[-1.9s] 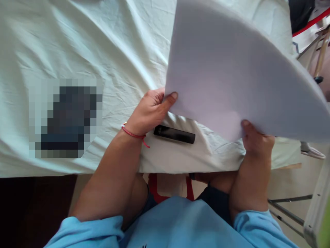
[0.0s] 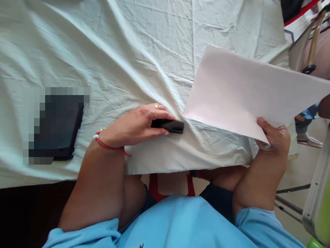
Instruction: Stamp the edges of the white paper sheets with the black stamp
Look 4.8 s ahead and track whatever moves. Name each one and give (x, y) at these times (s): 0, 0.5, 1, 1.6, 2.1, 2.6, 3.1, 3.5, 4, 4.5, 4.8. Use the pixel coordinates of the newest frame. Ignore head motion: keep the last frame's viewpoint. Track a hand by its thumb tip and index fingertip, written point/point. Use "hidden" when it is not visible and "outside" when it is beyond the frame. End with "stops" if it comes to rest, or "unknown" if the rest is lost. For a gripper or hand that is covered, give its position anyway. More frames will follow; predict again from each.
stack of white paper sheets: (250, 93) (236, 100) (235, 101) (241, 96) (240, 76) (223, 89) (231, 83) (231, 78) (228, 78) (227, 79) (225, 78)
black stapler-like stamp: (165, 125) (160, 116) (164, 119) (168, 129) (168, 132) stops
left hand: (168, 130)/(176, 124) (167, 123)/(173, 114) (173, 123)/(176, 119) (176, 132)/(179, 129) (182, 101)/(172, 107) (179, 104)/(168, 113) (179, 105)/(163, 112) (179, 91)/(163, 105) (172, 86)/(163, 101) (173, 87)/(162, 104) (168, 83)/(158, 104)
right hand: (255, 118)/(264, 115) (247, 119)/(253, 116) (246, 119)/(252, 116) (252, 115)/(258, 113) (255, 113)/(261, 110) (243, 111)/(246, 109) (249, 110)/(253, 109) (250, 110)/(254, 109) (247, 112)/(250, 110) (246, 112)/(249, 110) (245, 113)/(249, 111)

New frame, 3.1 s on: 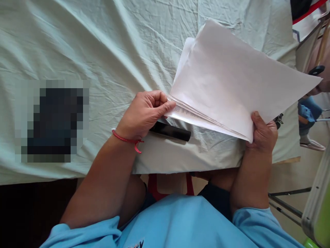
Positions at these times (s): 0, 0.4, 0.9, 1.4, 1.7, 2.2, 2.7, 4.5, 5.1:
stack of white paper sheets: (237, 83) (238, 77) (235, 77) (234, 77) (232, 77) (231, 78) (250, 64) (222, 85) (225, 65)
left hand: (183, 104)/(165, 111) (184, 89)/(165, 104) (176, 83)/(166, 99) (178, 84)/(165, 102) (172, 80)/(161, 102) (171, 81)/(164, 96) (179, 100)/(168, 97) (164, 80)/(164, 84) (161, 86)/(158, 85)
right hand: (253, 111)/(257, 110) (255, 111)/(258, 110) (252, 113)/(255, 111) (251, 113)/(254, 111) (250, 114)/(254, 112) (248, 115)/(253, 112) (260, 117)/(268, 111) (266, 119)/(265, 111) (250, 124)/(263, 119)

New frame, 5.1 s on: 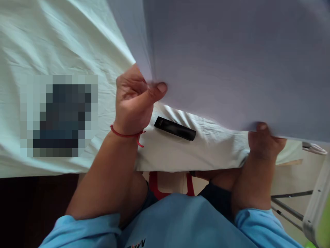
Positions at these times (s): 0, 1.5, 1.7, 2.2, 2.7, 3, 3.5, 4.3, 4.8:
stack of white paper sheets: (232, 65) (234, 75) (253, 69) (246, 78) (248, 78) (248, 80) (251, 83) (242, 98) (246, 95)
black stapler-like stamp: (175, 129) (175, 129) (175, 129) (175, 129) (175, 129) (175, 129) (170, 114) (166, 105) (168, 105)
left hand: (171, 84)/(165, 84) (183, 82)/(169, 102) (182, 84)/(168, 103) (185, 97)/(174, 106) (187, 99)/(186, 105) (184, 105)/(183, 96) (165, 119)/(180, 114) (166, 107)/(175, 99) (177, 106)/(177, 106)

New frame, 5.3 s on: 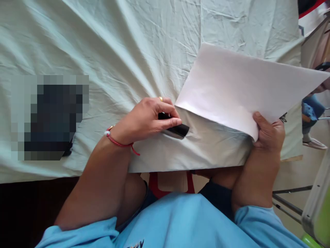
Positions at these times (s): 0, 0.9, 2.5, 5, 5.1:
stack of white paper sheets: (243, 88) (235, 89) (238, 77) (238, 69) (249, 65)
left hand: (180, 121)/(177, 125) (182, 101)/(174, 108) (181, 82)/(163, 104) (171, 72)/(166, 89) (175, 74)/(169, 89)
right hand: (252, 112)/(260, 109) (252, 110)/(253, 109) (257, 111)/(261, 109) (253, 115)/(268, 109) (255, 115)/(268, 110)

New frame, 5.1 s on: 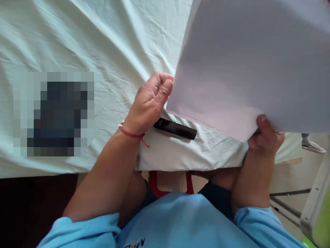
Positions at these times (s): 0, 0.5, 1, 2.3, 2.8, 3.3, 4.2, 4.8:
stack of white paper sheets: (250, 69) (247, 69) (251, 70) (247, 81) (238, 90) (235, 92) (242, 94) (246, 90)
black stapler-like stamp: (175, 129) (175, 129) (175, 129) (179, 127) (155, 100) (160, 100) (164, 103) (171, 110)
left hand: (179, 76)/(172, 90) (193, 97)/(173, 113) (190, 103)/(188, 104) (175, 129)/(186, 125) (153, 106)/(162, 93) (161, 101)/(168, 94) (172, 103)/(172, 102) (183, 110)/(180, 109)
right hand: (255, 117)/(268, 112) (254, 115)/(263, 110) (257, 116)/(267, 110) (252, 112)/(261, 110) (248, 115)/(254, 112) (246, 115)/(252, 112) (250, 117)/(257, 113) (254, 113)/(262, 111)

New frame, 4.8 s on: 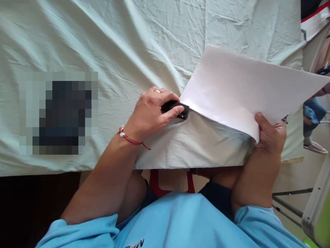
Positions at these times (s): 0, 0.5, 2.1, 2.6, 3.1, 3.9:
stack of white paper sheets: (247, 90) (248, 78) (237, 83) (231, 83) (236, 78) (248, 63)
black stapler-like stamp: (173, 109) (185, 128) stops
left hand: (185, 109)/(182, 108) (189, 90)/(179, 108) (186, 85)/(171, 100) (184, 87)/(165, 100) unknown
right hand: (255, 113)/(263, 110) (261, 113)/(269, 111) (254, 113)/(260, 109) (252, 114)/(257, 111) (255, 113)/(259, 110) (255, 121)/(275, 105)

